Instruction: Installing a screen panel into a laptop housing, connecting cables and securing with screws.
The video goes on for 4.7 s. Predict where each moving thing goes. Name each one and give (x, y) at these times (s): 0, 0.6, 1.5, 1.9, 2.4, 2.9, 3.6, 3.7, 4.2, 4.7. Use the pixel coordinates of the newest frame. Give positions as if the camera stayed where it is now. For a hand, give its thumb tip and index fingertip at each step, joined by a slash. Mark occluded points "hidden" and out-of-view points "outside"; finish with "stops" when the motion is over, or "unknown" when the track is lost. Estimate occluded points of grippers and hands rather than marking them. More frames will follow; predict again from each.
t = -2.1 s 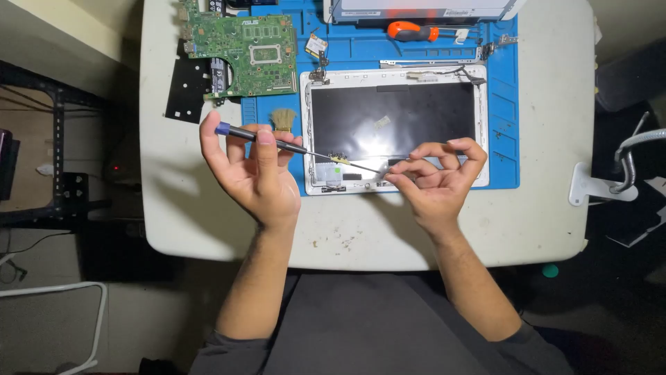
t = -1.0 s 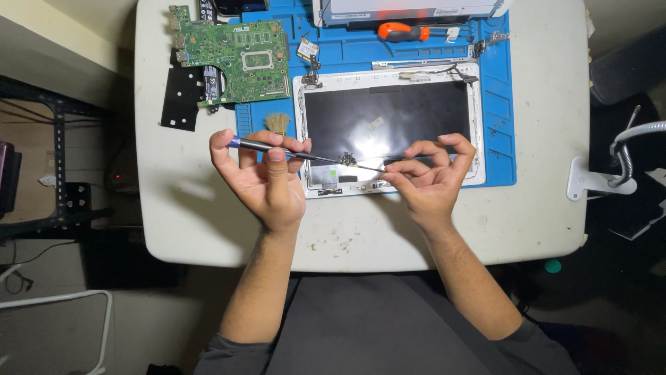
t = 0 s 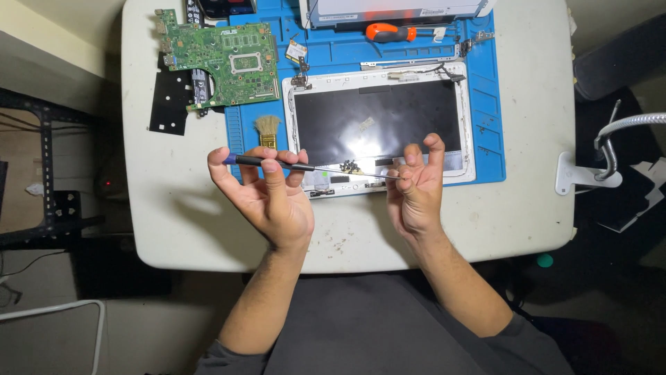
black precision screwdriver with blue cap: (312, 169) (312, 169) (314, 171) (295, 166) (263, 100) (262, 105) (286, 128) (290, 129) (285, 131) (282, 129)
left hand: (265, 158)/(223, 149) (265, 161)/(224, 154) (274, 168)/(226, 160) (250, 163)/(204, 156) (257, 86)/(252, 65) (257, 95)/(255, 77) (264, 110)/(241, 91) (267, 117)/(244, 92) (265, 118)/(238, 92) (256, 116)/(223, 90)
right hand: (403, 176)/(430, 141) (402, 173)/(423, 143) (402, 167)/(424, 141) (384, 183)/(414, 137) (329, 205)/(334, 169) (326, 208)/(329, 169) (346, 174)/(345, 157) (345, 166)/(346, 151) (346, 153)/(343, 152) (351, 151)/(347, 150)

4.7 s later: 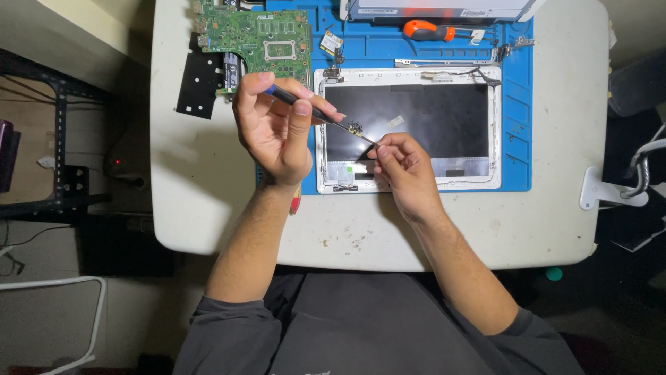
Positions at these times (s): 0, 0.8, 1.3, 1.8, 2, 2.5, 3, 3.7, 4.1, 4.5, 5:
black precision screwdriver with blue cap: (326, 118) (294, 99) (302, 98) (304, 99) (307, 100) (324, 94) (333, 97) (327, 86) (325, 89) (326, 85) (328, 93)
left hand: (301, 102)/(271, 73) (273, 91)/(243, 59) (298, 89)/(294, 67) (300, 91)/(298, 68) (303, 93)/(302, 71) (327, 89)/(332, 71) (350, 100)/(350, 76) (324, 84)/(337, 61) (330, 83)/(341, 63) (333, 79)/(336, 57) (352, 99)/(340, 67)
right hand: (380, 147)/(376, 145) (371, 155)/(374, 139) (325, 197)/(326, 155) (326, 198)/(325, 156) (326, 197)/(325, 156) (326, 197)/(325, 156) (326, 198)/(324, 158) (328, 197)/(328, 168) stops

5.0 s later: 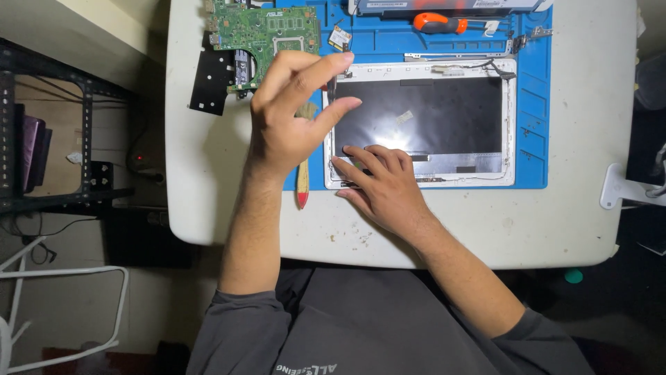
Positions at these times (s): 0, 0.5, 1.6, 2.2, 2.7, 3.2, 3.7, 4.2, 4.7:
black precision screwdriver with blue cap: (332, 87) (336, 86) (263, 95) (263, 96) (294, 92) (335, 109) (340, 111) (344, 117) (311, 118)
left hand: (358, 93)/(344, 61) (350, 82)/(349, 60) (233, 57)/(194, 30) (235, 58)/(198, 31) (265, 63)/(219, 38) (307, 89)/(266, 63) (315, 92)/(270, 63) (334, 107)/(295, 72) (321, 109)/(312, 82)
right hand: (336, 190)/(335, 161) (337, 189)/(335, 161) (532, 167)/(552, 159) (531, 159)/(562, 156) (455, 143)/(477, 138) (412, 146)/(430, 145) (407, 145)/(429, 140) (398, 151)/(416, 140) (348, 160)/(331, 154)

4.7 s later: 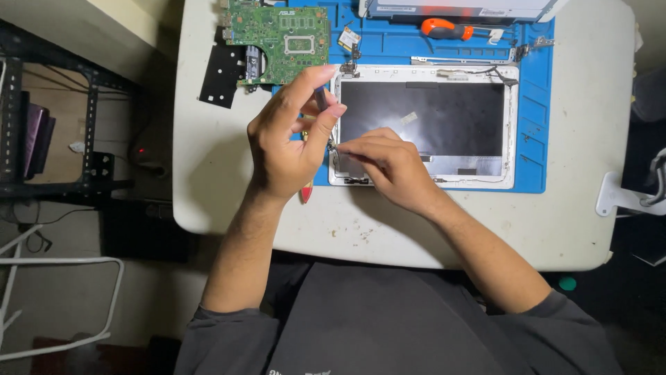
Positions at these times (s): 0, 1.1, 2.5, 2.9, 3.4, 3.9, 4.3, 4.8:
black precision screwdriver with blue cap: (325, 110) (328, 122) (345, 143) (342, 138) hidden hidden hidden hidden
left hand: (335, 102)/(329, 75) (344, 118)/(338, 90) (344, 143)/(356, 131) (341, 141)/(355, 124) (341, 143)/(360, 130) (345, 146)/(351, 131) (341, 149)/(343, 131) (343, 149)/(354, 140)
right hand: (355, 155)/(339, 149) (338, 155)/(336, 149) (371, 144)/(369, 138) (368, 146)/(366, 140) (343, 150)/(333, 148) (329, 150)/(351, 147) (332, 152)/(337, 152) (330, 156)/(349, 151)

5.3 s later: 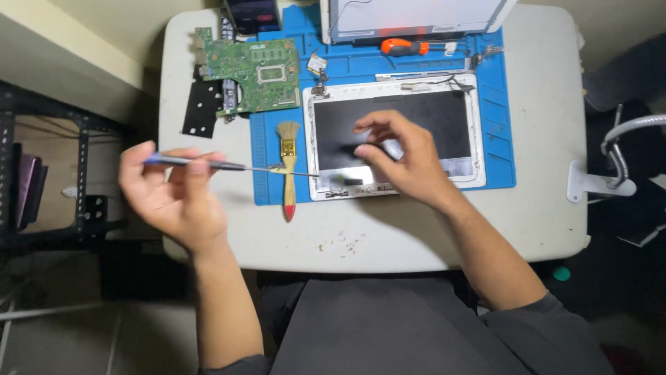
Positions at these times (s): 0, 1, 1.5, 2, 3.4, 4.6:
black precision screwdriver with blue cap: (235, 167) (252, 166) (241, 201) (260, 180) (266, 175) (266, 175)
metal hinge with long bracket: (447, 72) (465, 63) (501, 148) (470, 164) (477, 144) (468, 114)
black display cable: (452, 80) (452, 80) (452, 80) (452, 80) (449, 64) (447, 63)
left hand: (197, 155)/(146, 144) (206, 161)/(199, 166) (243, 149)/(228, 147) (266, 141)/(255, 143) (447, 75)/(451, 71) (446, 72)/(446, 76)
right hand: (354, 149)/(360, 122) (515, 33)/(510, 40) (493, 90)/(484, 85) (461, 118)/(462, 109) (473, 103)/(474, 97) (461, 119)/(469, 118)

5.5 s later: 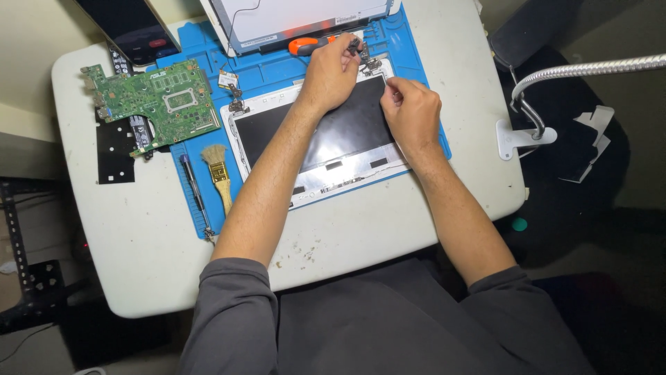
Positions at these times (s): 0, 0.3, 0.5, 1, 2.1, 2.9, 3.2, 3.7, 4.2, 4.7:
metal hinge with long bracket: (386, 83) (384, 82) (378, 70) (378, 69) (396, 102) stops
black display cable: (354, 48) (355, 46) (355, 46) (367, 51) stops
right hand: (392, 89)/(388, 83) (391, 89)/(387, 78) (391, 90)/(379, 69) (389, 94)/(374, 77) (413, 154)/(416, 156) (415, 153)/(413, 157) (412, 153)/(413, 159) (413, 152)/(415, 155) (413, 149)/(421, 148) (409, 147)/(410, 123)

